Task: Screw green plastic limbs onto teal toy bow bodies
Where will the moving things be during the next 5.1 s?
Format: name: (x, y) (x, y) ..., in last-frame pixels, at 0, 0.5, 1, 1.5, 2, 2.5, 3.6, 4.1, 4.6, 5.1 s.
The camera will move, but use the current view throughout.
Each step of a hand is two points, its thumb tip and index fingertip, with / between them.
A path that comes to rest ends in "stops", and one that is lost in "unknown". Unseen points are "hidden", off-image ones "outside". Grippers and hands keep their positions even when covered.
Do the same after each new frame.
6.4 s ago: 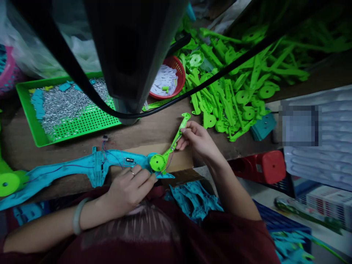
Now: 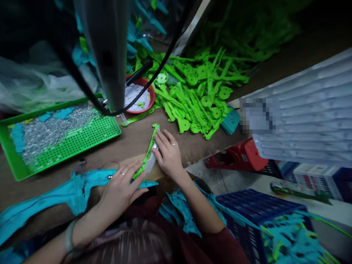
green limb half with wiring: (149, 152) (149, 153) (148, 155) (150, 148) (152, 142) (152, 142) hidden hidden hidden hidden
translucent plastic limb insert: (151, 159) (156, 153) (156, 153) (156, 153) (156, 153) (156, 153) (155, 162) (154, 162) (153, 159) (135, 168)
green plastic limb cover: hidden hidden hidden (146, 171) (154, 153) (152, 152) (151, 157) (153, 153) (151, 152) (131, 164)
gray electric screwdriver: (110, 51) (110, 51) (110, 51) (110, 51) (110, 51) (110, 51) (110, 51) (110, 51) (162, 78) (134, 23)
right hand: (151, 148)/(151, 136) (212, 70)/(211, 70) (231, 107)/(222, 107) (147, 203)/(135, 185) (144, 184)/(140, 165) (140, 185)/(135, 165) (159, 133)/(158, 132) (156, 137)/(154, 139) (127, 134)/(126, 113) (30, 86)/(36, 34)

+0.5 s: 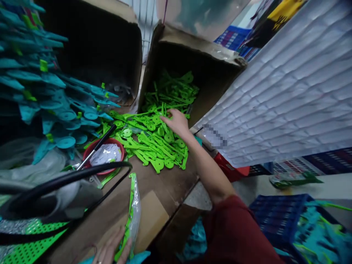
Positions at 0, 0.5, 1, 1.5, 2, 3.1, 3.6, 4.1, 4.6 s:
green limb half with wiring: (131, 215) (128, 220) (129, 210) (130, 201) (133, 197) hidden hidden hidden hidden
translucent plastic limb insert: (136, 216) (136, 216) (136, 216) (136, 216) (136, 216) (133, 230) (134, 229) (133, 225) (112, 249)
green plastic limb cover: hidden hidden (116, 257) (131, 219) (131, 214) (129, 224) (133, 215) (131, 214) (108, 245)
gray electric screwdriver: (58, 202) (58, 202) (58, 202) (58, 202) (58, 202) (58, 202) (58, 202) (58, 208) outside
right hand: (160, 124)/(161, 123) (178, 152)/(174, 152) outside outside/(120, 239) outside/(116, 241) (132, 191)/(134, 188) (130, 197)/(132, 196) (97, 209)/(95, 185) outside/(6, 165)

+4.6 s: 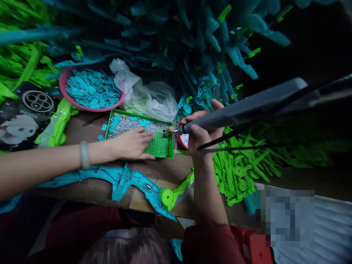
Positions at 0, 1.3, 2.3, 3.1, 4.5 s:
teal toy bow body: (122, 180) (108, 186) (112, 187) (112, 183) (117, 185)
translucent plastic limb insert: (184, 194) (180, 182) (178, 188) (179, 181) (171, 187)
green plastic limb cover: (181, 189) (177, 177) (175, 183) (177, 177) (169, 183)
gray electric screwdriver: (242, 109) (246, 149) (217, 123) (241, 181) (181, 120)
left hand: (154, 157)/(154, 145) (157, 208)/(169, 199) (161, 207)/(171, 197) (158, 201)/(168, 192) (160, 202)/(168, 191)
right hand: (193, 121)/(209, 101) (226, 150)/(218, 146) (181, 129)/(185, 121) (211, 175)/(217, 162) (158, 124)/(161, 123)

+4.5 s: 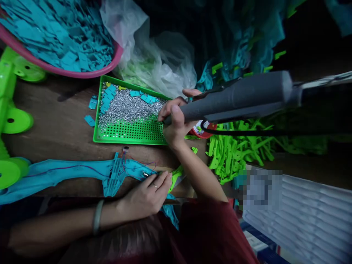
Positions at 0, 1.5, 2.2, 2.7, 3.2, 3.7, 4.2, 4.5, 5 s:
teal toy bow body: (114, 173) (108, 172) (113, 172) (110, 167) (109, 168) (113, 165) (117, 173) stops
translucent plastic limb insert: (178, 180) (181, 177) (180, 177) (186, 173) (186, 170) (187, 170) hidden hidden hidden
green plastic limb cover: (176, 175) (178, 172) (177, 172) (183, 168) (183, 167) (184, 167) (175, 173) stops
gray electric screwdriver: (231, 101) (276, 121) (235, 95) hidden hidden hidden hidden hidden hidden
left hand: (164, 193)/(172, 181) (164, 193)/(174, 181) (165, 194)/(173, 182) (163, 192)/(172, 183) (162, 193)/(173, 185) (164, 194)/(172, 185) (183, 184)/(173, 180) (219, 163)/(191, 151) (259, 131)/(207, 143)
right hand: (175, 105)/(177, 103) (212, 122)/(208, 106) (183, 101)/(192, 93) (221, 223)/(241, 209) unknown

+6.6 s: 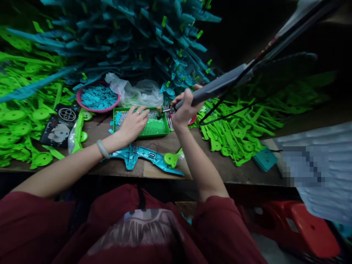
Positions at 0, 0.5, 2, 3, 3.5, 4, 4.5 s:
gray electric screwdriver: (212, 89) (231, 122) (183, 84) stops
left hand: (147, 123)/(153, 124) (127, 143)/(131, 149) (131, 147)/(131, 147) (130, 154)/(134, 153) (132, 153)/(134, 147) (131, 157)/(134, 155) (132, 161)/(135, 159)
right hand: (191, 88)/(193, 85) (209, 137)/(221, 132) (128, 146)/(129, 145) (139, 165)/(135, 162) (132, 146)/(134, 147) (138, 145)/(135, 147) (137, 147)/(136, 149)

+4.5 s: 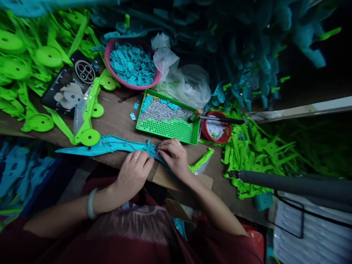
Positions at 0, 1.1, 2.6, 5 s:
teal toy bow body: (149, 150) (149, 151) (148, 151) (99, 162)
left hand: (149, 163)/(152, 160) (151, 166)/(154, 162) (153, 163)/(158, 157) (59, 237)/(64, 216)
right hand: (160, 149)/(158, 151) (173, 160)/(171, 155) (163, 165)/(162, 158) unknown

